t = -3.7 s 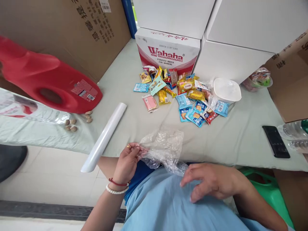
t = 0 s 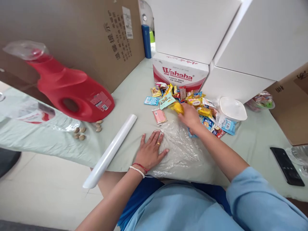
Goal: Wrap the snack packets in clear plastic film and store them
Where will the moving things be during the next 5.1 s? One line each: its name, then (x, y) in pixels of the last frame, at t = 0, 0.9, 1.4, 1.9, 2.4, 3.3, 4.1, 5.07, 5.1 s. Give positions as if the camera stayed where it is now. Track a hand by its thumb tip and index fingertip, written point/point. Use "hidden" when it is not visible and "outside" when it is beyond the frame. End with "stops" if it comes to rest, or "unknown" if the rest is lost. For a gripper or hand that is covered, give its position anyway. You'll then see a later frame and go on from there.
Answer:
clear plastic film sheet: (177, 148) (174, 153) (174, 153) (174, 153) (174, 153) (174, 153) (177, 155) (175, 144) (175, 144)
yellow snack packet: (177, 108) (174, 155) stops
yellow snack packet: (205, 112) (201, 111) (178, 142) (172, 149) (173, 151) (172, 144) (177, 142) stops
left hand: (167, 149)/(164, 135) (165, 147)/(164, 134) (163, 146)/(164, 134) (162, 147)/(164, 135) (162, 145)/(163, 135) (162, 145)/(163, 135) (159, 179)/(164, 159) (151, 144)/(154, 150) (151, 143)/(154, 149)
right hand: (179, 114)/(179, 106) (201, 114)/(203, 105) (177, 148)/(176, 138) (174, 162)/(172, 142) (179, 155)/(173, 145) (177, 144)/(169, 138) (189, 175)/(186, 159) (187, 151)/(189, 150) (187, 153)/(190, 152)

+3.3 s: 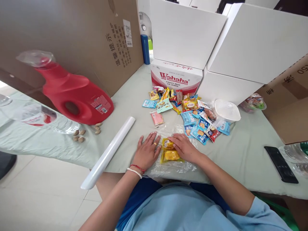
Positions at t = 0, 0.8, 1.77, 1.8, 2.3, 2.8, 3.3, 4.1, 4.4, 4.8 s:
clear plastic film sheet: (171, 151) (174, 153) (172, 143) (172, 143) (170, 142) (175, 146) (172, 145) (173, 144) (172, 146) (167, 146)
yellow snack packet: (169, 144) (174, 141) (174, 141) (174, 141) (174, 141) (171, 140) (174, 147) (174, 147) (173, 149) (170, 148)
left hand: (160, 145)/(161, 136) (156, 178)/(161, 159) (149, 144)/(152, 149) (148, 143)/(152, 149) (145, 143)/(144, 141) (163, 151)/(166, 143) (159, 160)/(161, 161) (166, 147)/(164, 151) (167, 150)/(165, 153) (146, 142)/(144, 145)
right hand: (174, 144)/(167, 138) (186, 174)/(183, 158) (184, 150)/(186, 149) (184, 152)/(187, 152) (187, 150)/(190, 152) (172, 144)/(171, 136) (176, 154)/(173, 144) (178, 153)/(176, 151) (177, 142)/(176, 145) (175, 145)/(175, 147)

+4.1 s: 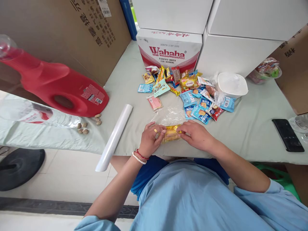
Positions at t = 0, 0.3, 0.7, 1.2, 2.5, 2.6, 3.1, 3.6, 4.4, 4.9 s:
clear plastic film sheet: (170, 127) (171, 129) (166, 130) (173, 128) (170, 136) (169, 136) (167, 139) (168, 138) (172, 134) (173, 133)
left hand: (165, 130)/(164, 134) (167, 133)/(165, 136) (145, 127)/(144, 131) (172, 136)/(174, 132) (140, 129)/(143, 130) (137, 124)/(139, 121) (150, 149)/(151, 152) (149, 132)/(143, 127) (166, 137)/(170, 135) (170, 134)/(160, 128)
right hand: (178, 135)/(176, 133) (176, 125)/(176, 127) (175, 128)/(176, 130) (174, 115)/(174, 117) (174, 144)/(162, 144) (174, 144)/(162, 144) (173, 146)/(164, 146) (167, 149)/(161, 141) unknown

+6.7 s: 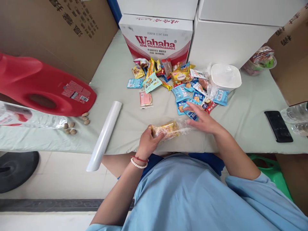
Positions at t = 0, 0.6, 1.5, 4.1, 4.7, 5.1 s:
clear plastic film sheet: (169, 130) (167, 126) (193, 122) hidden (270, 53) (270, 53)
yellow snack packet: (166, 133) (166, 129) (193, 126) hidden (272, 55) (272, 55)
yellow snack packet: (165, 128) (165, 123) (192, 119) hidden (273, 49) (273, 49)
clear plastic film sheet: (210, 83) (210, 83) (210, 83) (210, 83) (211, 87) (180, 131)
right hand: (186, 122)/(184, 105) (178, 129)/(178, 130) (186, 133)/(185, 120) unknown

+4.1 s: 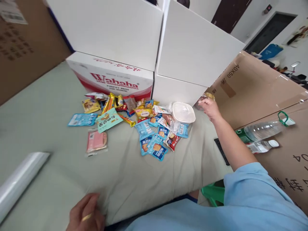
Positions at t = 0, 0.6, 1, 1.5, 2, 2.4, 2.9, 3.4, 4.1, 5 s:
clear plastic film sheet: (172, 118) (173, 123) (141, 188) (141, 179) (142, 187) (151, 179) (162, 173) (156, 185) (141, 174) (146, 182)

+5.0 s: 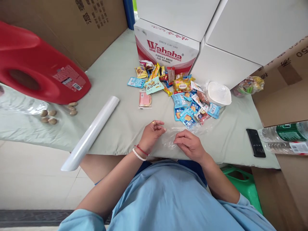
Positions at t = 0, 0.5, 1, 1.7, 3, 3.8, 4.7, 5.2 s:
clear plastic film sheet: (180, 135) (168, 139) (190, 138) (157, 134) (169, 134) (171, 137) stops
yellow snack packet: (182, 85) (182, 85) (182, 85) (182, 85) (182, 85) (182, 86) (170, 131) (170, 131)
left hand: (167, 128)/(163, 123) (139, 143)/(137, 138) (186, 132)/(179, 130) (129, 132)/(125, 134) (158, 133)/(156, 122) (154, 129)/(154, 117) stops
right hand: (178, 142)/(172, 145) (190, 153)/(184, 153) (197, 131)/(198, 127) (180, 118)/(181, 118) (190, 140)/(194, 129) (186, 91)/(186, 81) (179, 126)/(176, 122) (194, 92)/(193, 94)

